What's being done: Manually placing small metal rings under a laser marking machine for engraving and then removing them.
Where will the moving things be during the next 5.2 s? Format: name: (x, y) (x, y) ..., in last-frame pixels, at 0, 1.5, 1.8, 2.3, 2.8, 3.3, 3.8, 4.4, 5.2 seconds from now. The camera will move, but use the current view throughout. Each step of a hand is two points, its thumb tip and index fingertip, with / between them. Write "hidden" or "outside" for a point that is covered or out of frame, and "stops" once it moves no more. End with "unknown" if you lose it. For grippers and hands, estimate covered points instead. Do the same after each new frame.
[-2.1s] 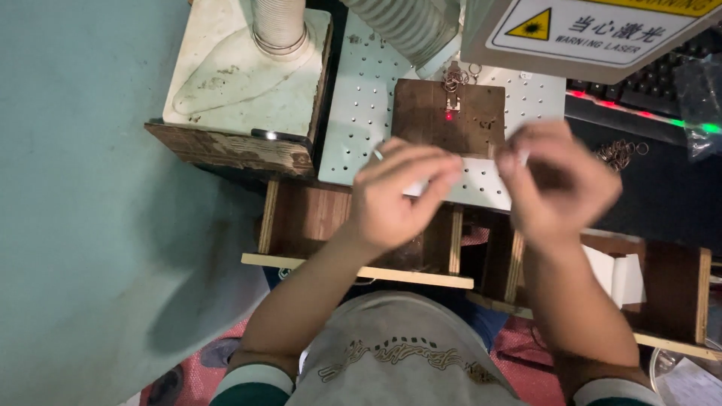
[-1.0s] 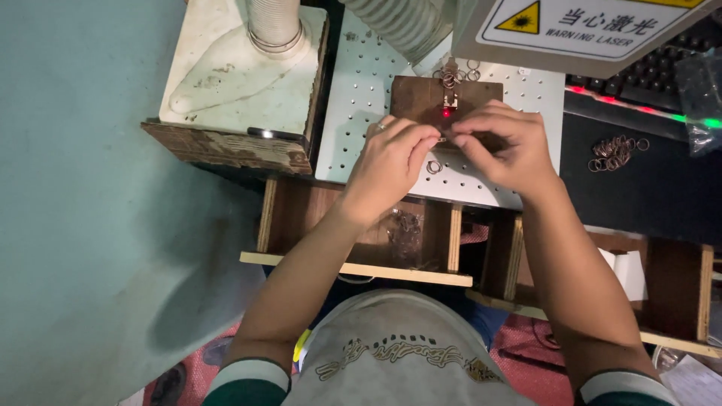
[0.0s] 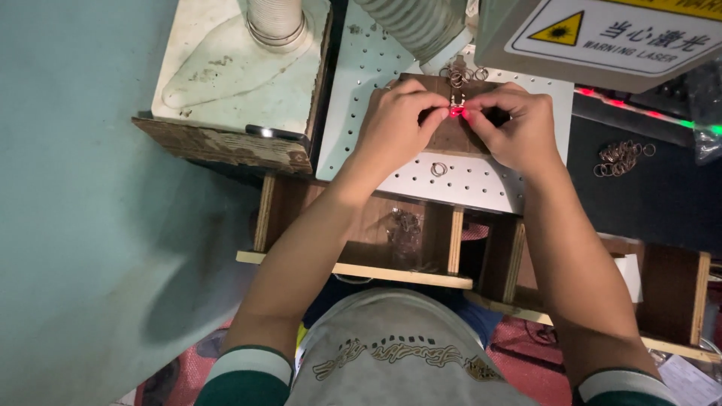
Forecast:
small metal ring: (458, 112) (454, 111) (454, 111) (454, 111) (454, 111) (472, 77) hidden hidden hidden
small metal ring: (439, 169) (439, 169) (439, 169) (439, 169) (439, 169) (442, 165) (445, 160) (455, 133) (456, 109)
left hand: (441, 110)/(447, 107) (421, 157)/(396, 95) (420, 157)/(396, 94) (419, 157)/(394, 93) (419, 144)/(401, 88) (437, 169)/(438, 172) (442, 170)/(439, 173) (445, 136)/(454, 133) (441, 124)/(438, 107)
right hand: (469, 110)/(467, 107) (484, 164)/(501, 107) (483, 164)/(500, 107) (483, 167)/(500, 107) (503, 124)/(514, 85) (479, 78)/(483, 76) (499, 92)/(498, 85) (455, 134)/(463, 136) (467, 109)/(464, 108)

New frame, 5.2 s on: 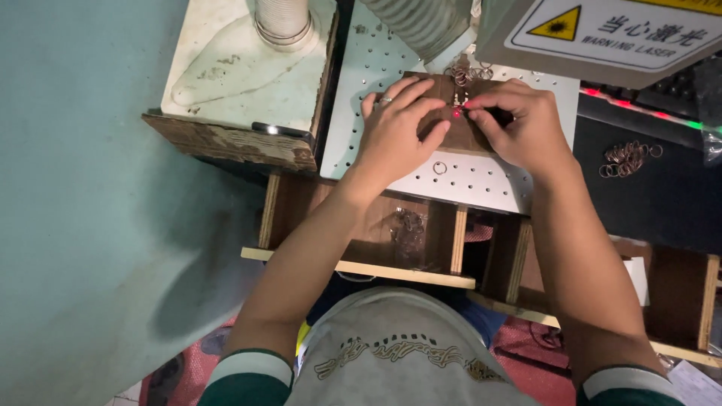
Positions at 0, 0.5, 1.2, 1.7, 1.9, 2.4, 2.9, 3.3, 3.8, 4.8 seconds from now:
left hand: (445, 124)/(442, 107) (445, 116)/(445, 106) (448, 112)/(449, 106) (447, 112)/(448, 106) (446, 112)/(447, 106) (448, 112)/(447, 105) (442, 112)/(442, 93) (416, 153)/(394, 96) (414, 150)/(399, 105) (417, 150)/(400, 105)
right hand: (471, 109)/(468, 108) (471, 112)/(467, 108) (469, 111)/(465, 103) (468, 111)/(465, 104) (469, 112)/(467, 104) (467, 113)/(465, 103) (499, 101)/(510, 90) (477, 171)/(504, 115) (481, 165)/(503, 116) (481, 164)/(504, 116)

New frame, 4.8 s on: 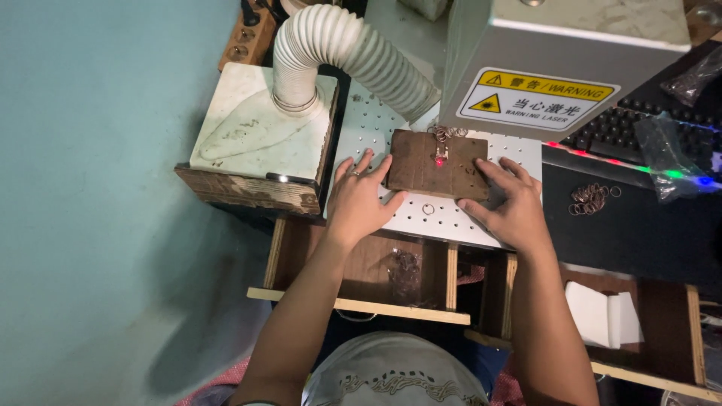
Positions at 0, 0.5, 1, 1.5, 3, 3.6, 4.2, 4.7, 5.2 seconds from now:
small metal ring: (429, 209) (429, 209) (431, 201) (433, 191) (444, 154) (440, 160) stops
left hand: (405, 194)/(389, 157) (404, 201)/(388, 158) (434, 219)/(427, 221) (428, 197)/(431, 195) (433, 160)/(436, 154) (415, 204)/(391, 151) (409, 194)/(389, 152) stops
right hand: (462, 205)/(478, 165) (465, 208)/(485, 162) (446, 159)/(444, 155) (448, 170)/(448, 163) (449, 160)/(445, 158) (458, 210)/(474, 163) stops

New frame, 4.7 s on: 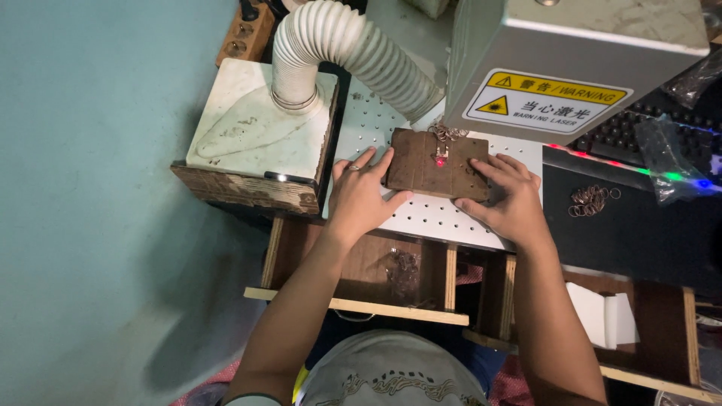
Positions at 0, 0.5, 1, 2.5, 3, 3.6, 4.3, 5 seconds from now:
bunch of metal rings: (590, 200) (590, 200) (590, 200) hidden (587, 198) (603, 201) (638, 201) (423, 213)
left hand: (409, 194)/(390, 151) (409, 196)/(388, 149) (406, 196)/(391, 147) (409, 196)/(405, 161) (410, 196)/(404, 162) (410, 198)/(405, 164) (411, 196)/(408, 162) (434, 218)/(430, 199)
right hand: (460, 203)/(473, 163) (460, 208)/(475, 163) (473, 187)/(492, 146) (602, 167)/(600, 157) (598, 209)/(600, 185) (616, 210)/(611, 201) (633, 201)/(640, 199) (434, 211)/(435, 199)

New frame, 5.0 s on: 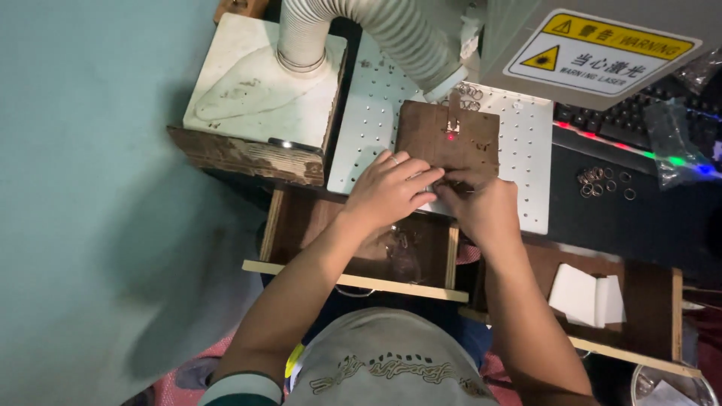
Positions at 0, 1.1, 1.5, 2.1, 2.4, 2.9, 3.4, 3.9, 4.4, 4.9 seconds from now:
small metal ring: hidden (465, 193) (470, 190) (452, 187) (453, 186) (453, 184) (451, 184) (456, 182) (455, 184) (470, 163)
left hand: (441, 194)/(439, 175) (444, 199)/(436, 186) (446, 195)/(439, 184) (449, 191)/(444, 193) (448, 187)/(446, 188) (448, 189)/(445, 186) (445, 186)/(443, 185) (447, 185)/(444, 181) (446, 189)/(443, 186) (447, 166)/(446, 145)
right hand: (440, 189)/(442, 176) (462, 189)/(469, 189) (470, 186)/(473, 181) (455, 184)/(454, 182) (456, 184)/(456, 182) (459, 188)/(455, 182) (455, 189)/(453, 183) (465, 189)/(461, 185) (463, 189)/(462, 184) (470, 167)/(472, 163)

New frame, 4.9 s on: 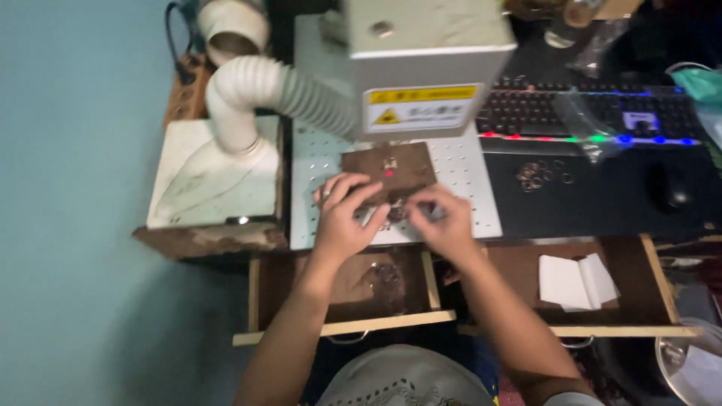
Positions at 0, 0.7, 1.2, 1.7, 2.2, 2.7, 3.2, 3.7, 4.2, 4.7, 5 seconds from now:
small metal ring: (406, 202) (390, 172) (386, 179) (387, 177) (386, 179) (386, 179) (386, 179) (386, 179) (386, 179) (404, 155) (387, 164)
small metal ring: hidden hidden hidden (367, 219) (367, 219) (367, 219) (367, 219) (367, 219) (367, 220) (363, 220) (359, 199)
left hand: (387, 208)/(381, 190) (370, 184)/(371, 176) (375, 182)/(377, 179) (380, 180)/(380, 177) (359, 218)/(336, 176) (356, 216)/(339, 177) (357, 217)/(339, 178) (355, 217)/(336, 175) (362, 227)/(363, 226) (359, 225)/(358, 226) (350, 201)/(356, 200)
right hand: (407, 205)/(408, 202) (399, 174)/(394, 168) (395, 180)/(390, 175) (393, 180)/(391, 175) (414, 216)/(422, 174) (414, 216)/(423, 173) (414, 217)/(422, 174) (417, 220)/(426, 172) (393, 185)/(391, 167) (413, 162)/(410, 157) (377, 200)/(375, 188)

